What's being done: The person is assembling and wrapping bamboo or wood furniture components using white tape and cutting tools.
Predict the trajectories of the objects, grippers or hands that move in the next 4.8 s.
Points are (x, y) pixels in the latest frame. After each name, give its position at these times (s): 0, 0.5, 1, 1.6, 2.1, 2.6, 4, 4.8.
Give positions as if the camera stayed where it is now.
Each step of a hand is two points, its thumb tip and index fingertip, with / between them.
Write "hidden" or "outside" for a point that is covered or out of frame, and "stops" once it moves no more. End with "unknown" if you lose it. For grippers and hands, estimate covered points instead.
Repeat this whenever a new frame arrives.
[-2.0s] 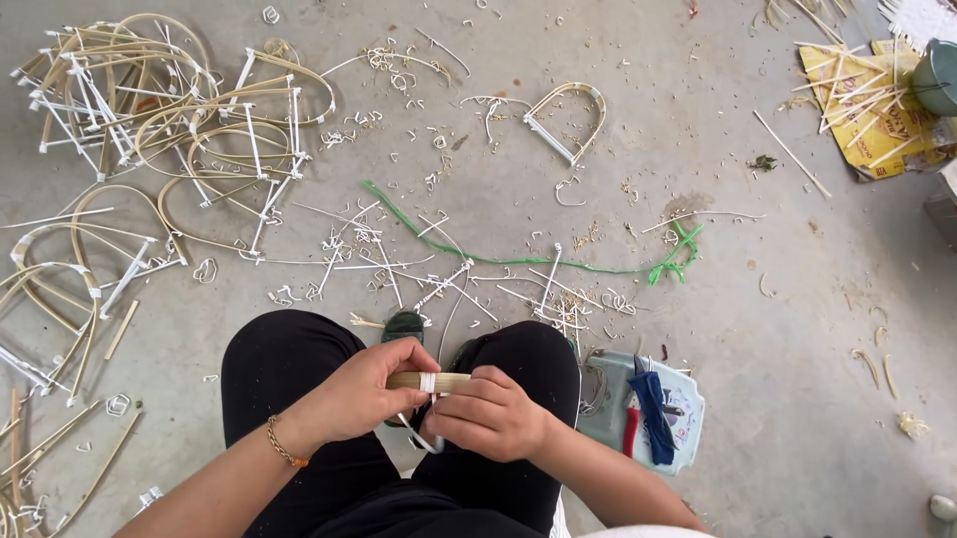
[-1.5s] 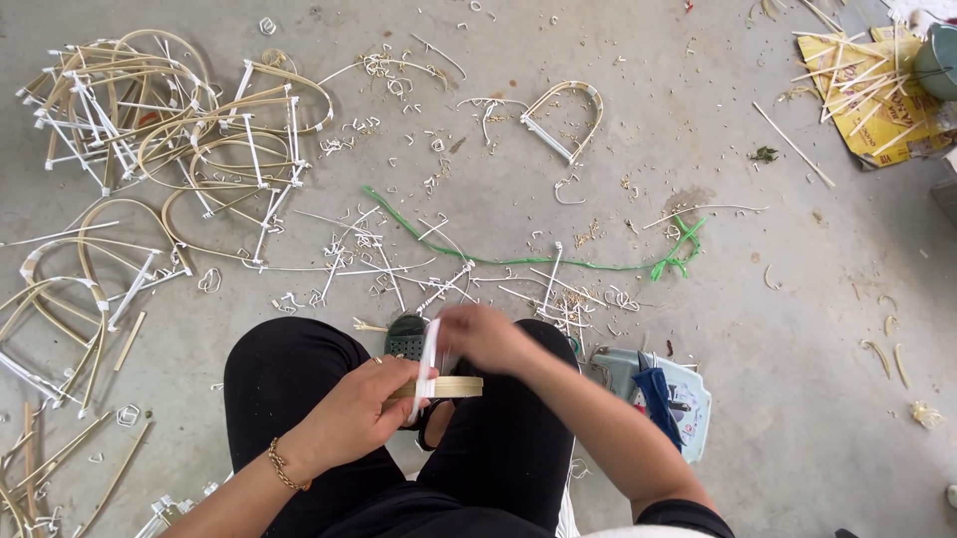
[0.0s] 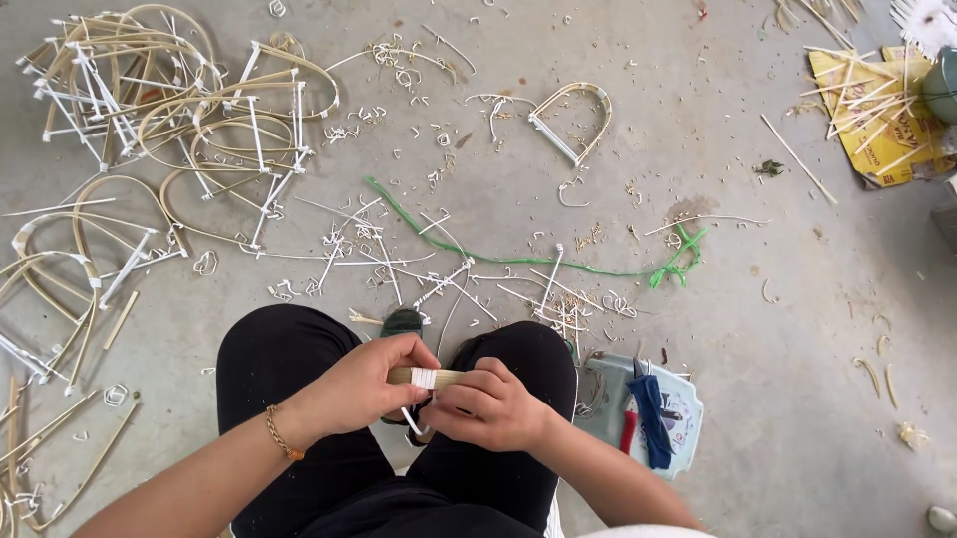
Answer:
U-shaped bamboo frame with white crossbar: (429, 378) (438, 382) (440, 377) (448, 378) (458, 380) (449, 382) (441, 367) (439, 375)
white binding strip: (413, 423) (411, 309) (417, 417) (453, 466) (526, 417) (517, 341) (570, 415) (534, 280)
left hand: (426, 391)/(433, 376) (418, 399)/(417, 362) (434, 386)/(447, 367) (436, 389)/(447, 373) (451, 406)/(444, 373) (441, 398)/(455, 377) (471, 380)/(458, 342) (479, 389)/(455, 351)
right hand: (444, 412)/(438, 414) (393, 330)/(408, 336) (458, 399)/(449, 397) (436, 426)/(435, 422) (489, 348)/(490, 357) (477, 324)/(484, 337) (511, 336)/(501, 319) (465, 346)/(464, 332)

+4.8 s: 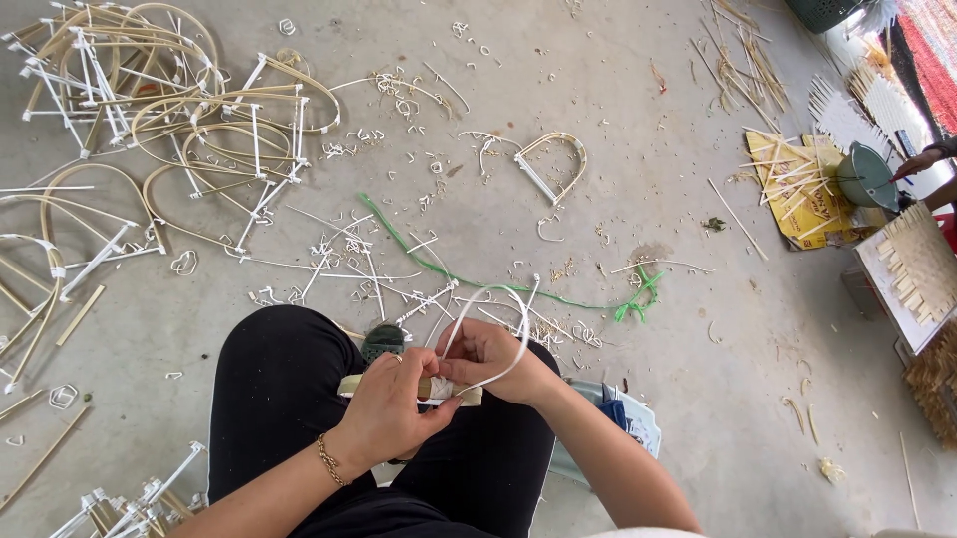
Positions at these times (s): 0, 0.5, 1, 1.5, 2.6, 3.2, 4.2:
U-shaped bamboo frame with white crossbar: (416, 390) (417, 390) (416, 391) (416, 392) (426, 385) (398, 347) (442, 373)
white binding strip: (511, 302) (504, 300) (477, 288) (468, 297) (430, 474) (537, 280) (493, 446)
left hand: (455, 405)/(435, 367) (456, 403)/(432, 367) (451, 404)/(429, 366) (447, 402)/(426, 362) (414, 402)/(430, 375) (464, 357)/(466, 343) (430, 357)/(450, 331)
right hand: (443, 362)/(442, 349) (440, 374)/(440, 358) (438, 375)/(433, 348) (437, 379)/(438, 349) (420, 418)/(425, 409) (490, 342)/(487, 327) (471, 414)/(467, 397)

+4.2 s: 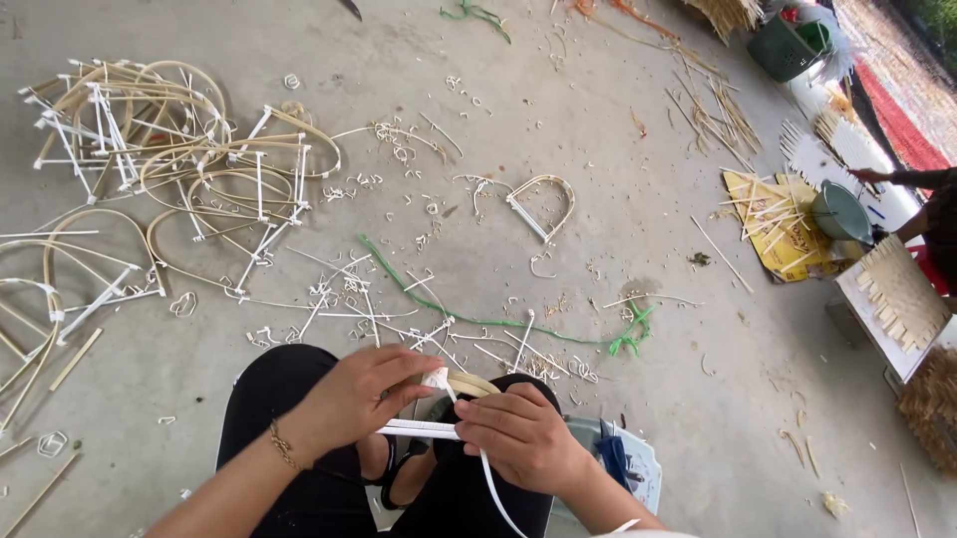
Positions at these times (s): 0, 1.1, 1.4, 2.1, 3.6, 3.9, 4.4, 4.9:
U-shaped bamboo frame with white crossbar: (437, 400) (420, 350) (416, 331) (485, 413) (499, 407) (497, 400) (476, 400) (456, 394)
white binding strip: (487, 471) (432, 368) (519, 304) (447, 390) (459, 380) (462, 384) (453, 406) (435, 395)
left hand: (425, 385)/(443, 359) (377, 374)/(386, 372) (386, 373)/(394, 373) (412, 383)/(417, 378) (419, 383)/(429, 379) (419, 385)/(428, 383) (420, 386)/(430, 385) (428, 385)/(440, 384)
right hand: (465, 440)/(461, 423) (476, 374)/(463, 365) (553, 319)/(548, 323) (421, 403)/(420, 398) (421, 394)/(422, 385) (424, 394)/(423, 384) (435, 384)/(431, 374) (486, 377)/(485, 368)

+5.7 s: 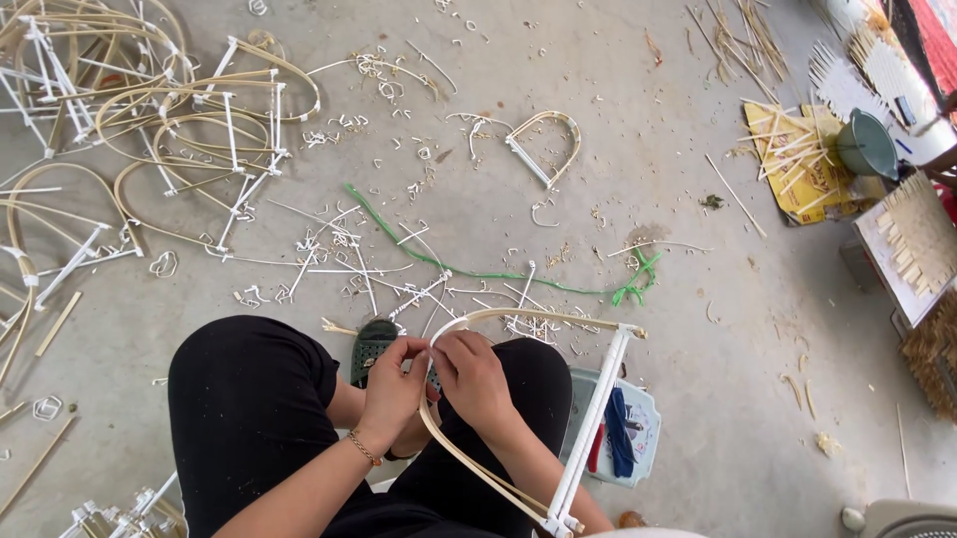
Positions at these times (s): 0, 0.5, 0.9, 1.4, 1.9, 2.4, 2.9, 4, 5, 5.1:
U-shaped bamboo frame with white crossbar: (523, 411) (424, 334) (457, 397) (423, 357) (403, 395) (386, 397) (414, 315) (426, 263) (446, 313) (432, 327)
white binding strip: (446, 329) (448, 388) (455, 356) (475, 358) (499, 364) (473, 408) (498, 396) (503, 397) hidden hidden
green-handled scissors: hidden hidden hidden hidden hidden hidden (569, 365) (535, 374) hidden hidden
left hand: (426, 353)/(432, 347) (412, 354)/(421, 352) (426, 362)/(433, 357) (439, 389)/(441, 368) (432, 377)/(446, 379) (455, 419)/(474, 410) (448, 369)/(463, 369) (487, 316)/(499, 315) (432, 285)/(457, 239) (424, 294)/(446, 242)
right hand: (438, 349)/(439, 339) (470, 367)/(474, 344) (474, 348)/(477, 338) (480, 348)/(483, 360) (547, 347)/(547, 352) (486, 406)/(515, 417) (624, 424)/(625, 417) (488, 389)/(505, 354) (499, 364)/(517, 301) (491, 354)/(495, 318)

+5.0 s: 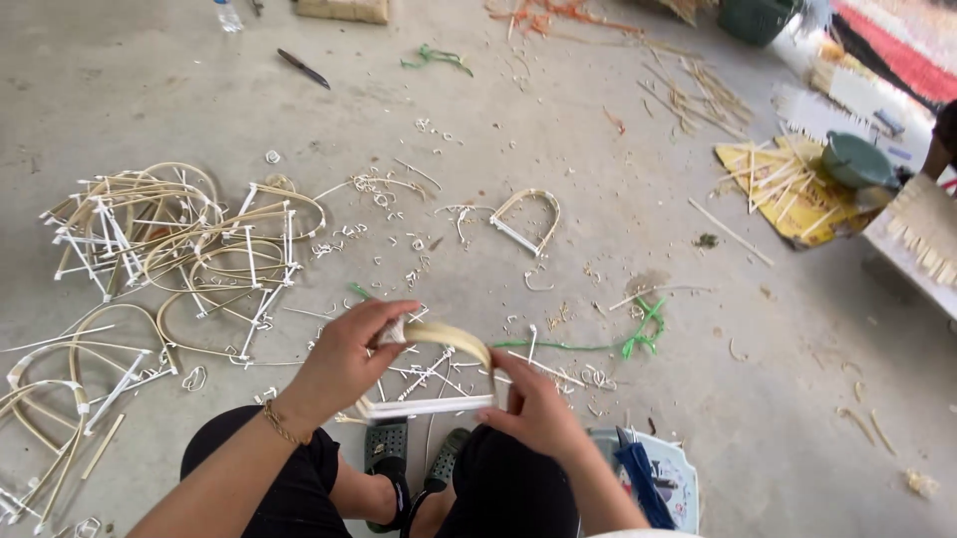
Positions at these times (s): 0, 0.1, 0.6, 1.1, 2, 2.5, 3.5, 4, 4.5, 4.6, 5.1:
U-shaped bamboo frame with white crossbar: (426, 369) (414, 385) (438, 359) (437, 352) (396, 441) (394, 485) (440, 480) (423, 461) (409, 445) (407, 442) (375, 446)
thin white binding strip: hidden hidden hidden hidden hidden hidden (360, 342) (379, 312) (410, 300) (413, 297) (587, 287)
short white-wrapped stick: hidden hidden hidden (422, 381) (422, 381) (422, 381) (422, 381) (422, 381) (422, 381) (391, 355) (393, 335)
left hand: (405, 345)/(417, 304) (399, 354)/(407, 308) (371, 405)/(384, 391) (370, 403)/(383, 392) (350, 458)/(353, 411) (366, 489)/(371, 488) (400, 503)/(395, 513) unknown
right hand: (487, 409)/(493, 349) (481, 402)/(480, 369) (515, 359)/(501, 346) (500, 371)/(497, 338) (462, 456)/(454, 418) (447, 493)/(421, 460) (392, 376)/(398, 375) (386, 339)/(385, 340) (417, 349)/(422, 350) (420, 318)/(421, 320) (582, 296)/(577, 297)

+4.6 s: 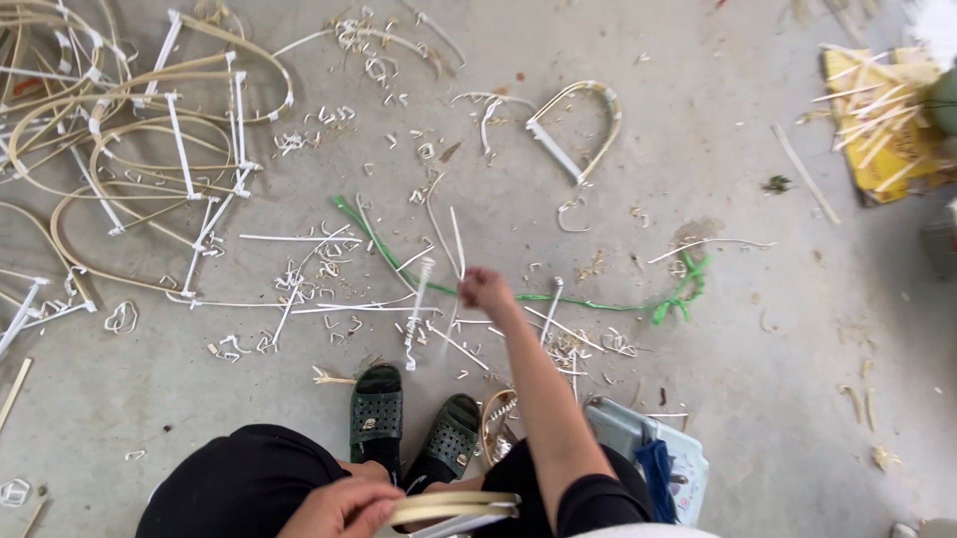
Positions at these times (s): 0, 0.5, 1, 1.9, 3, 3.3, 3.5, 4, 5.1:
U-shaped bamboo frame with white crossbar: (452, 513) outside outside outside outside outside outside outside outside
thin white binding strip: (459, 262) (828, 459) (615, 503) (610, 525) outside outside outside outside outside
short white-wrapped stick: (417, 314) (432, 331) stops
left hand: (389, 512)/(397, 500) (587, 519)/(590, 512) (580, 534)/(590, 524) (604, 529)/(605, 536) outside (277, 512)/(296, 516) (357, 523)/(362, 507) outside outside
right hand: (462, 286)/(463, 287) (780, 428)/(764, 417) (619, 507)/(619, 502) outside outside/(597, 532) outside outside outside outside

